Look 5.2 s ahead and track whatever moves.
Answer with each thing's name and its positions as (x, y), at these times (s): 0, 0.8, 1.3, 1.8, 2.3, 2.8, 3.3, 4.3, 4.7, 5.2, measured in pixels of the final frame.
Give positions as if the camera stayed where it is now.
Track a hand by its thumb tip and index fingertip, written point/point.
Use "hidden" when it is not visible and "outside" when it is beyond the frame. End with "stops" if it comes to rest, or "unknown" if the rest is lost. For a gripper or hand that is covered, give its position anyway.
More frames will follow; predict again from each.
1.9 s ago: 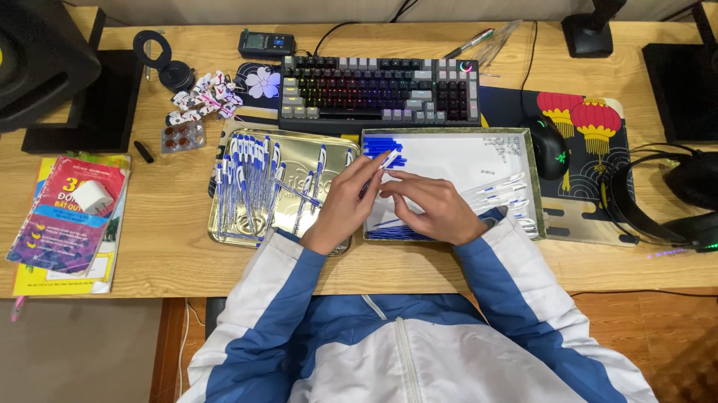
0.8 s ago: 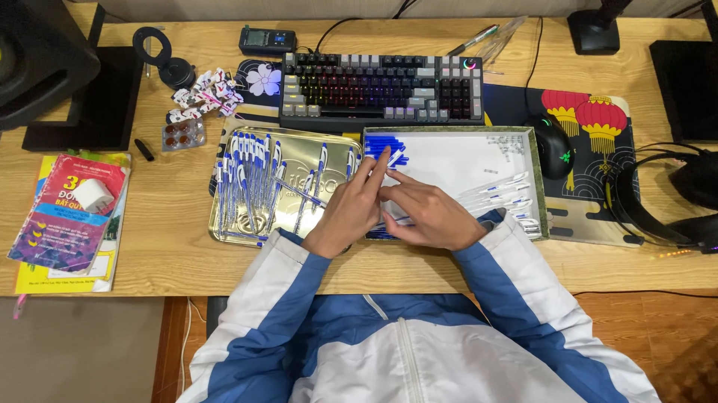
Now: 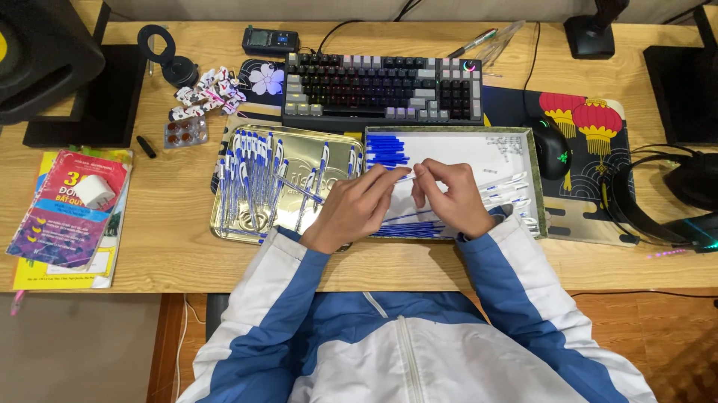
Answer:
clear pen barrel with white clip: (390, 179) (378, 180) (377, 176) (377, 175) (380, 177) (379, 177) (380, 179) (379, 177) (379, 178) (372, 176)
short blue pen insert: (411, 175) (423, 163) (398, 175) hidden hidden hidden hidden (384, 164) stops
left hand: (386, 187)/(409, 172) (375, 180)/(397, 164) (375, 177)/(394, 160) (376, 177)/(395, 160) (380, 179)/(397, 161) (381, 179)/(398, 161) (384, 179)/(400, 161) (374, 174)/(386, 178) (376, 185)/(408, 167) (376, 182)/(404, 166)
right hand: (415, 166)/(415, 197) (441, 153)/(428, 164) (411, 172)/(401, 165) (391, 204)/(386, 200) (389, 210)/(383, 189) (390, 212)/(383, 190) (391, 203)/(384, 191) (401, 184)/(391, 176) (411, 172)/(397, 169) (446, 150)/(438, 153)

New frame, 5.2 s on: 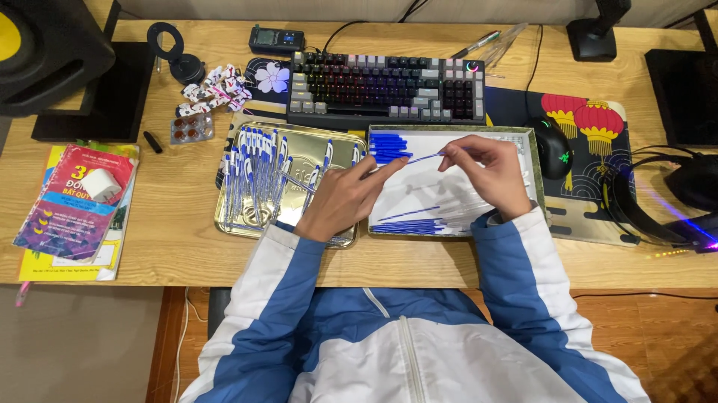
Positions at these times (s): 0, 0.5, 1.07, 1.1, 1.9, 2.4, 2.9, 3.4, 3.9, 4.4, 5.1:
clear pen barrel with white clip: (376, 171) (376, 173) (377, 174) (377, 174) (377, 173) (379, 172) (388, 182) (400, 190) (441, 179) (489, 166) (449, 193)
thin blue ink refill: (426, 158) (427, 158) (402, 215) (403, 216) (399, 223) (406, 220) (406, 220) (406, 220) (406, 220) (406, 220) hidden
left hand: (380, 177)/(407, 162) (382, 179)/(408, 166) (382, 179)/(406, 166) (382, 179)/(406, 166) (383, 180)/(407, 167) (385, 180)/(408, 165) (384, 181)/(390, 188) (392, 185)/(387, 194) (388, 181)/(391, 186) (384, 183)/(397, 180) (394, 201)/(412, 184)
right hand: (449, 147)/(441, 150) (448, 146)/(440, 148) (394, 222)/(389, 210) (392, 224)/(387, 211) (396, 227)/(391, 226) (398, 202)/(392, 195) (402, 191)/(393, 182) (405, 194)/(396, 191) (428, 174)/(422, 167) (503, 148)/(503, 140) (410, 198)/(404, 197)

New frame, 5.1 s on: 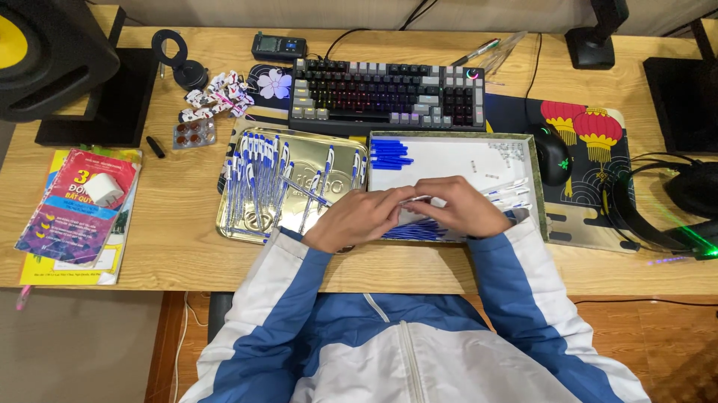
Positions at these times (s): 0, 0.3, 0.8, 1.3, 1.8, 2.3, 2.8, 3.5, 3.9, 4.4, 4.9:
clear pen barrel with white clip: (449, 199) (465, 203) (469, 201) hidden hidden hidden hidden hidden hidden hidden hidden
left hand: (395, 207)/(412, 190) (392, 204)/(419, 182) (390, 200)/(419, 179) (388, 199)/(417, 182) (388, 198)/(412, 186) (369, 176)/(384, 164) (361, 170)/(375, 163) stops
right hand: (410, 204)/(404, 203) (472, 203)/(460, 204) (470, 192)/(458, 192) (464, 182)/(455, 178) (425, 202)/(410, 190) (414, 203)/(400, 188) (420, 193)/(413, 181) (421, 192)/(416, 173) (466, 170)/(473, 161) (475, 159)/(477, 153) (463, 180)/(466, 182)

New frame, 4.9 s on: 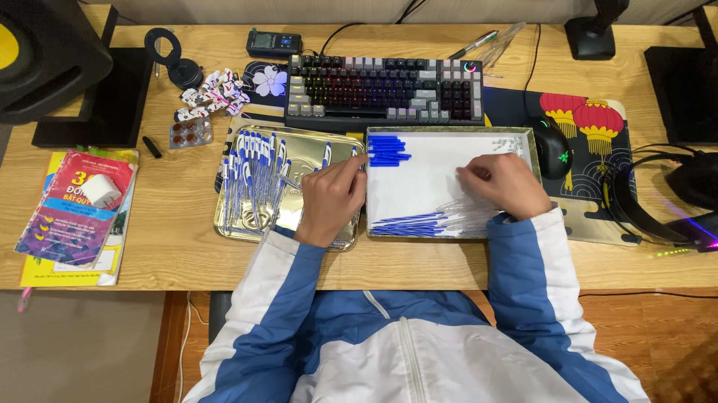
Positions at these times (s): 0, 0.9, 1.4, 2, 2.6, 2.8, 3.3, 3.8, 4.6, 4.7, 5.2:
clear pen barrel with white clip: (325, 161) (325, 161) (323, 153) (327, 150) (356, 157) (376, 166) (404, 171) (398, 174) (398, 174) (400, 175) (391, 190)
left hand: (357, 167)/(369, 164) (343, 160)/(353, 153) (342, 170)/(337, 155) (334, 181)/(326, 140) (347, 171)/(351, 135) (366, 172)/(376, 144) (381, 179)/(396, 155) (378, 184)/(397, 156) (370, 191)/(400, 154) (372, 189)/(401, 156) (390, 185)/(408, 171)
right hand: (460, 175)/(464, 177) (486, 161)/(492, 166) (484, 154)/(491, 157) (483, 151)/(484, 153) (458, 162)/(449, 159) (415, 187)/(409, 184) (385, 210)/(381, 210) (382, 208)/(381, 210) (381, 211)/(389, 218) (392, 201)/(398, 209) (415, 168)/(415, 194)

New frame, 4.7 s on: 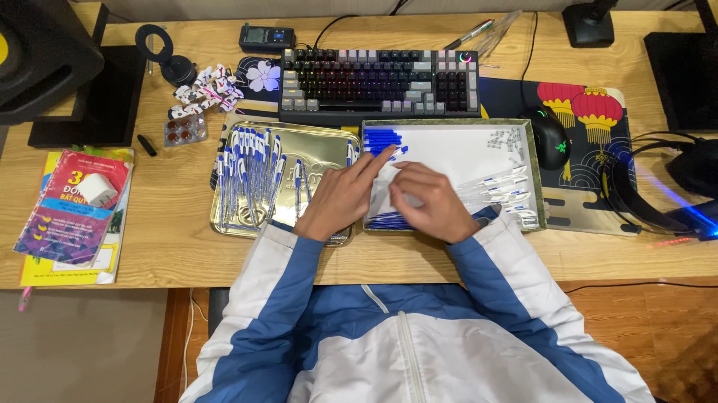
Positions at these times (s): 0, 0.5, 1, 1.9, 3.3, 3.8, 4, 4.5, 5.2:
clear pen barrel with white clip: (385, 163) (383, 177) (380, 173) (369, 170) (361, 155) (368, 156) stops
short blue pen insert: hidden hidden (414, 160) (427, 154) (383, 184) hidden hidden hidden hidden
left hand: (367, 182)/(394, 148) (384, 178)/(402, 163) (378, 178)/(398, 158) (369, 170)/(395, 160) (355, 158)/(371, 134) (362, 160)/(380, 140) stops
right hand: (387, 193)/(392, 202) (409, 160)/(409, 186) (424, 148)/(415, 161) (445, 137)/(437, 170) (400, 178)/(389, 171) (383, 200)/(371, 189) (380, 204)/(374, 201) (381, 204)/(374, 198) (380, 204)/(372, 186)

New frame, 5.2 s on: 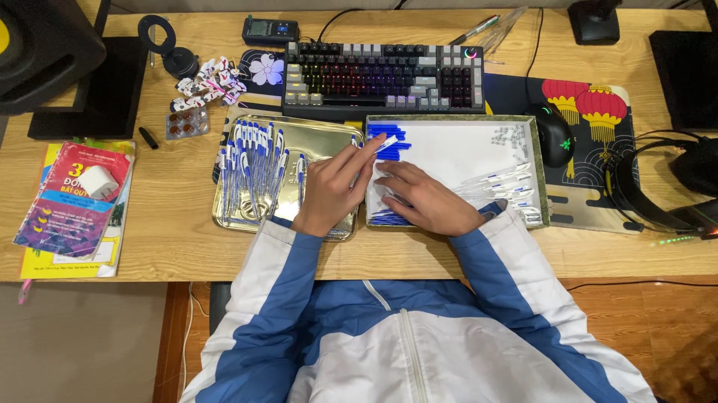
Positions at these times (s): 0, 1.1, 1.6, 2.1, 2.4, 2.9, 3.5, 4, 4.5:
clear pen barrel with white clip: (375, 152) (381, 171) (386, 167) (371, 169) (366, 168) (364, 166) (365, 165) (371, 172) (391, 175)
thin blue ink refill: hidden hidden hidden (420, 149) (425, 143) (400, 192) (399, 210) (394, 213) (394, 213)
left hand: (370, 156)/(387, 137) (381, 175)/(392, 176) (383, 172)/(403, 167) (370, 169)/(394, 154) (373, 170)/(391, 155) (372, 166)/(388, 154) (373, 167)/(389, 155) (380, 177)/(400, 166) (386, 182)/(403, 173)
right hand: (384, 200)/(375, 182) (403, 177)/(398, 169) (416, 168)/(409, 163) (444, 145)/(438, 140) (451, 141)/(446, 138) (420, 184)/(413, 178) (395, 218)/(387, 212) (396, 194)/(393, 190) (397, 177)/(392, 197)

